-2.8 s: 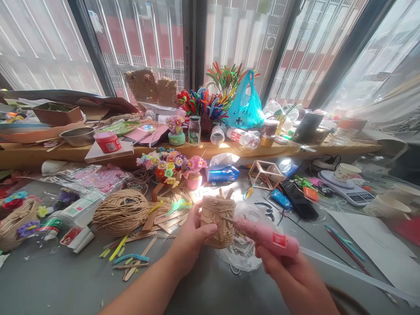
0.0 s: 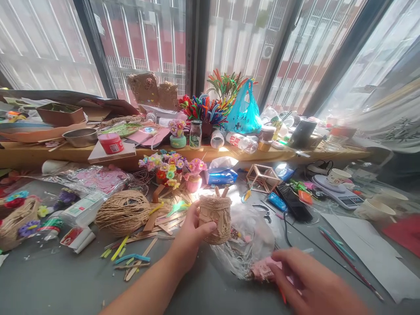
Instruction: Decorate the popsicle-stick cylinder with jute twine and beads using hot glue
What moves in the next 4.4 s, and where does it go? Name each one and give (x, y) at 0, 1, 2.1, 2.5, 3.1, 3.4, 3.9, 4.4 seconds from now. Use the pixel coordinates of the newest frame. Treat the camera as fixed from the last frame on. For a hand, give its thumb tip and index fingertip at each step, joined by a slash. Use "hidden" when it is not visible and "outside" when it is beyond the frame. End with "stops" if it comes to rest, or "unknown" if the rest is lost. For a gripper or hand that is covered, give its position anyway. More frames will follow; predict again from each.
twine-wrapped popsicle-stick cylinder: (215, 220) (219, 223) stops
left hand: (217, 223)/(210, 200) (229, 233)/(213, 203) (223, 227)/(212, 203) (224, 229)/(212, 202) (229, 235)/(216, 203) stops
right hand: (269, 267)/(268, 268) (232, 235)/(223, 235) (239, 219)/(239, 227) (237, 221)/(240, 224) (236, 232)/(234, 232) stops

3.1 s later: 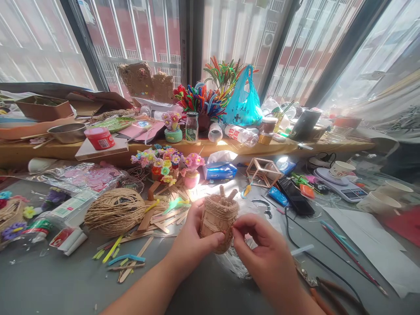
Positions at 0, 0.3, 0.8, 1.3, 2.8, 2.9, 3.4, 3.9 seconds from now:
left hand: (227, 235)/(213, 201) (227, 237)/(213, 203) (226, 239)/(214, 202) (226, 236)/(212, 201) (219, 228)/(210, 199) (219, 227)/(210, 199) (218, 225)/(210, 199) (217, 224)/(210, 199)
right hand: (235, 231)/(232, 231) (236, 233)/(231, 230) (234, 231)/(230, 233) (233, 230)/(229, 231) (235, 235)/(222, 221) (235, 235)/(222, 223) (234, 234)/(224, 217) (235, 238)/(223, 217)

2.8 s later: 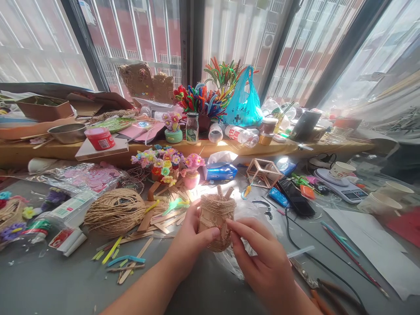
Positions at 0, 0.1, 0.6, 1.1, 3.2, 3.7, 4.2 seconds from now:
twine-wrapped popsicle-stick cylinder: (217, 222) (217, 222) (217, 222) (216, 221) (211, 209) (208, 207) (208, 204)
pink hot glue gun: hidden hidden (289, 263) (289, 263) hidden (293, 239) (331, 227)
left hand: (220, 229)/(210, 200) (220, 228)/(210, 200) (219, 226)/(211, 199) (218, 225)/(210, 199) (199, 205)/(209, 194) (202, 204)/(207, 198) (203, 203)/(203, 191)

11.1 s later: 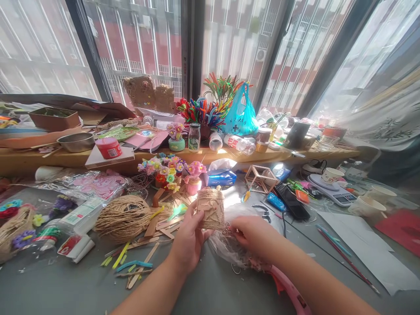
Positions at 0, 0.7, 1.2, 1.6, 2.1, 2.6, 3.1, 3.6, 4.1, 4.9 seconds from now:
twine-wrapped popsicle-stick cylinder: (211, 209) (219, 216) (219, 216) (219, 217) stops
left hand: (204, 208)/(203, 197) (215, 218)/(206, 197) (217, 219)/(206, 197) (218, 220)/(207, 198) (220, 224)/(209, 198) (218, 224)/(209, 200) (224, 229)/(210, 199) (220, 231)/(210, 199) (219, 231)/(210, 200) (222, 228)/(214, 197)
right hand: (239, 234)/(238, 240) (227, 234)/(224, 236) (227, 232)/(224, 235) (227, 232)/(227, 237) (227, 230)/(235, 239) (227, 236)/(228, 242) (228, 244)/(224, 247) (229, 248)/(226, 249) (229, 249)/(226, 251) (233, 247)/(232, 248)

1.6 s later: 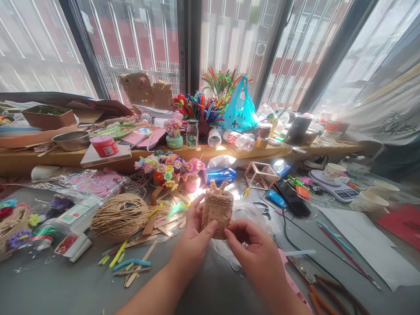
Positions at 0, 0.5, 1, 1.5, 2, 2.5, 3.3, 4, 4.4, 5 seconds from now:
left hand: (215, 218)/(205, 195) (218, 222)/(207, 196) (216, 222)/(207, 197) (221, 227)/(207, 196) (218, 229)/(208, 197) (217, 229)/(208, 198) (220, 226)/(212, 194) (213, 223)/(212, 194) (206, 210)/(203, 191) (208, 211)/(200, 192)
right hand: (224, 230)/(225, 235) (224, 228)/(233, 237) (225, 234)/(226, 239) (226, 242)/(222, 245) (227, 246)/(224, 248) (226, 247)/(223, 249) (231, 245)/(229, 247) (231, 253)/(226, 255) (231, 249)/(223, 230) (224, 249)/(215, 221)

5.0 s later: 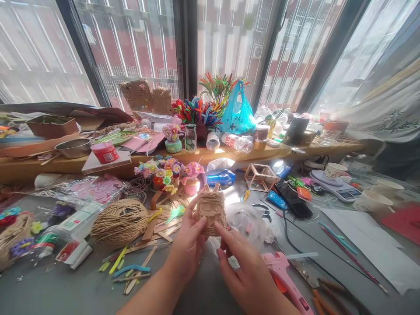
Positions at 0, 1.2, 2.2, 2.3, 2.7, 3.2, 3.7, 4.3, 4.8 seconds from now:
twine-wrapped popsicle-stick cylinder: (211, 213) (211, 214) (212, 215) (212, 215) (210, 211) (206, 209) (221, 216) (198, 201) (204, 203)
left hand: (206, 214)/(199, 196) (206, 215)/(197, 196) (207, 215)/(198, 195) (207, 215)/(198, 196) (203, 212)/(198, 196) (199, 210)/(196, 195) (211, 216)/(221, 204) (203, 212)/(199, 199) (202, 212)/(204, 202)
right hand: (223, 253)/(213, 225) (225, 253)/(221, 224) (226, 252)/(222, 223) (225, 253)/(217, 226) (229, 249)/(223, 234) (238, 244)/(234, 220) (226, 242)/(237, 211) (250, 223)/(245, 211) (234, 226)/(227, 221)

